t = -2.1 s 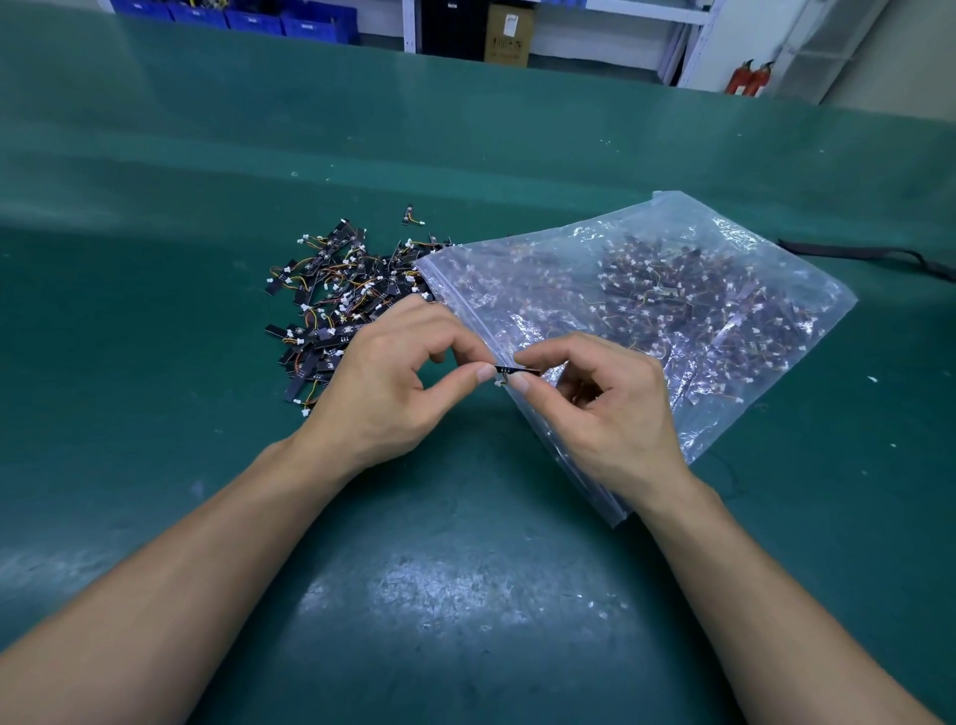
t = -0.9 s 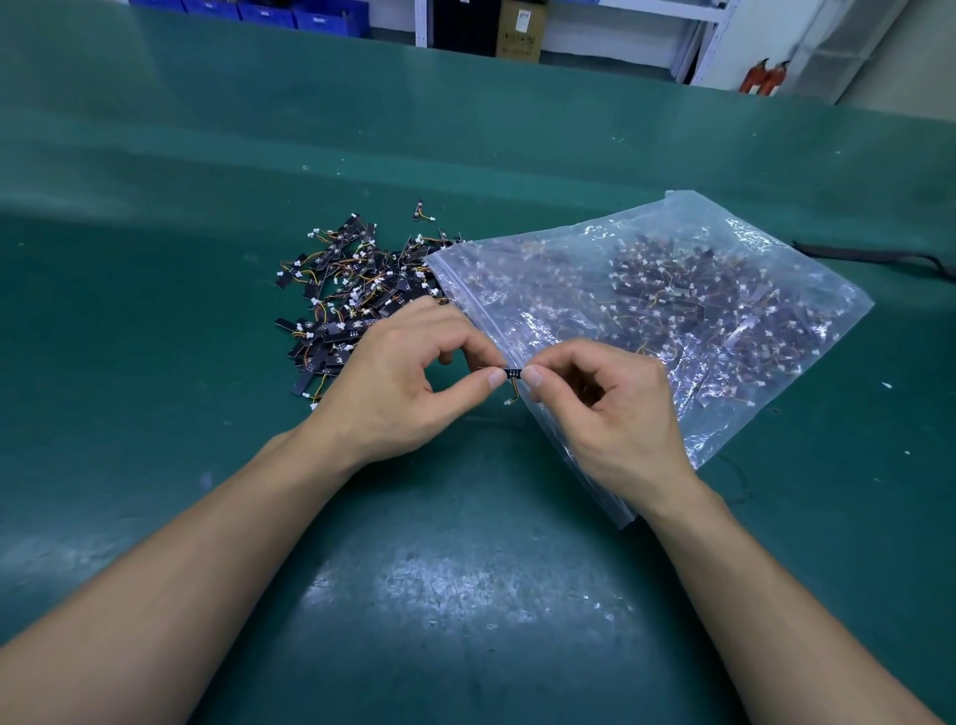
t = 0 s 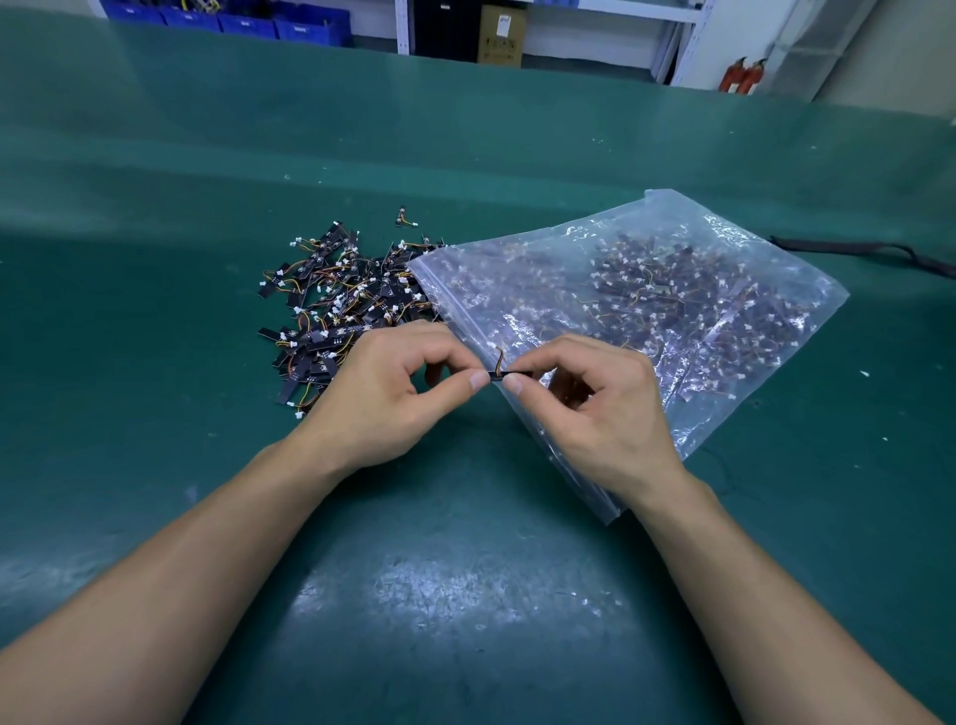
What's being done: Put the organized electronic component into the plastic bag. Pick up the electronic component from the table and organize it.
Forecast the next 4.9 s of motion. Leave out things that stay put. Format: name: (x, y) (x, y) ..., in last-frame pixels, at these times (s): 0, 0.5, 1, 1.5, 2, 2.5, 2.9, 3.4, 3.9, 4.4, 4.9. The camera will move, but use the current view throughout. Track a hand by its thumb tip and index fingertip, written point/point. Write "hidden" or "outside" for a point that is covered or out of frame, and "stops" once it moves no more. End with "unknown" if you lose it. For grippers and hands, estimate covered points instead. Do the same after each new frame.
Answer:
clear plastic zip bag: (639, 312) (639, 312) (656, 304) (666, 292) (655, 295) (642, 307) stops
small black wired component: (500, 374) (493, 362) (521, 356) hidden hidden hidden hidden hidden hidden hidden hidden
small black wired component: hidden hidden hidden hidden hidden hidden hidden (482, 373) (496, 362) (499, 364) (497, 373)
left hand: (479, 375)/(475, 387) (472, 368)/(466, 380) (504, 352)/(496, 363) (549, 319)/(564, 316) (531, 321)/(543, 334) (445, 326)/(425, 334) (386, 326)/(379, 320) (484, 383)/(492, 317) (475, 365)/(475, 364) (480, 367)/(477, 359) (482, 374)/(479, 368)
right hand: (509, 377)/(512, 373) (533, 391)/(527, 371) (561, 351)/(553, 332) (580, 340)/(575, 319) (583, 334)/(575, 321) (513, 388)/(518, 385) (511, 388)/(516, 392) (498, 378)/(498, 376) (522, 355)/(524, 371) (515, 368)/(515, 370) (510, 374)/(508, 376)

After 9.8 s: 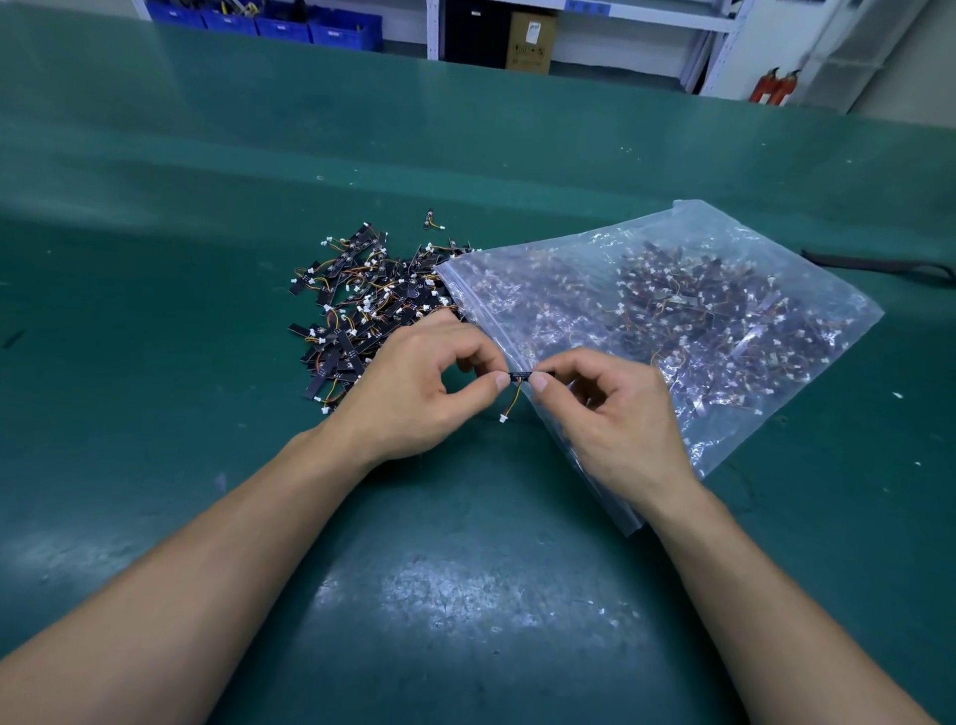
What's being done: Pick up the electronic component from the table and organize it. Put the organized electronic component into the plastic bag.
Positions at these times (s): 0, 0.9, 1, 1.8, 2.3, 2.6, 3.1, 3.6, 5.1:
left hand: (502, 374)/(499, 384) (497, 375)/(499, 383) (498, 375)/(497, 382) (502, 378)/(501, 386) (504, 380)/(503, 387) (511, 385)/(516, 363) (496, 355)/(490, 362) (502, 369)/(499, 374) (420, 366)/(382, 368)
right hand: (534, 378)/(531, 388) (530, 381)/(529, 391) (533, 381)/(529, 392) (535, 381)/(529, 389) (541, 378)/(536, 392) (543, 371)/(539, 397) (528, 396)/(543, 349) (581, 366)/(581, 326) (549, 368)/(558, 342)

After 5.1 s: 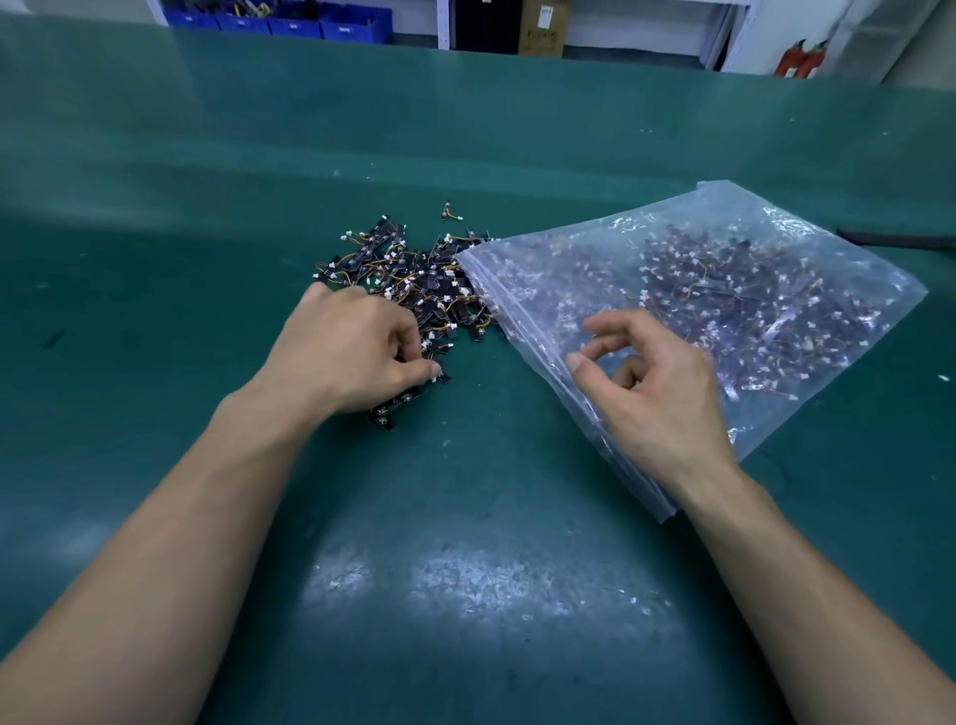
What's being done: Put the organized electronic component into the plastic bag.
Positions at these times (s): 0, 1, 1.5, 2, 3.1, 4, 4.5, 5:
small black wired component: hidden (508, 342) (536, 342) (547, 359) stops
left hand: (443, 357)/(405, 360) (492, 310)/(493, 327) (517, 342)/(513, 323) (530, 361)/(533, 356) (519, 351)/(525, 358) stops
right hand: (573, 356)/(583, 329) (553, 371)/(551, 343) (556, 359)/(553, 369) (561, 364)/(558, 368) (555, 360)/(553, 363) (552, 363)/(556, 358) stops

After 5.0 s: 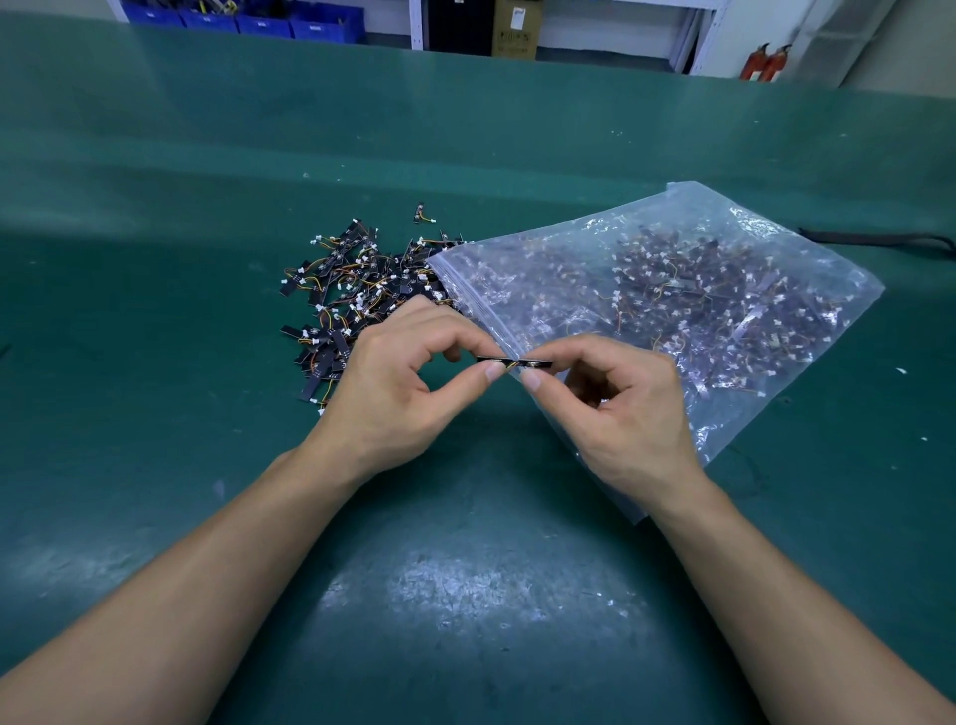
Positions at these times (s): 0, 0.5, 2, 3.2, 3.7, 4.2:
clear plastic zip bag: (665, 306) (665, 306) (665, 306) (665, 306) (690, 303) (692, 301)
small black wired component: (514, 362) (514, 363) (512, 364) (504, 365) (572, 340) hidden
left hand: (495, 362)/(492, 361) (496, 369)/(494, 359) (496, 366)/(495, 365) (481, 361)/(484, 365) (563, 342)/(564, 353) (557, 319)/(556, 338)
right hand: (526, 374)/(525, 362) (527, 369)/(528, 367) (527, 370)/(524, 375) (549, 396)/(540, 355) (590, 345)/(583, 314) (590, 350)/(583, 320)

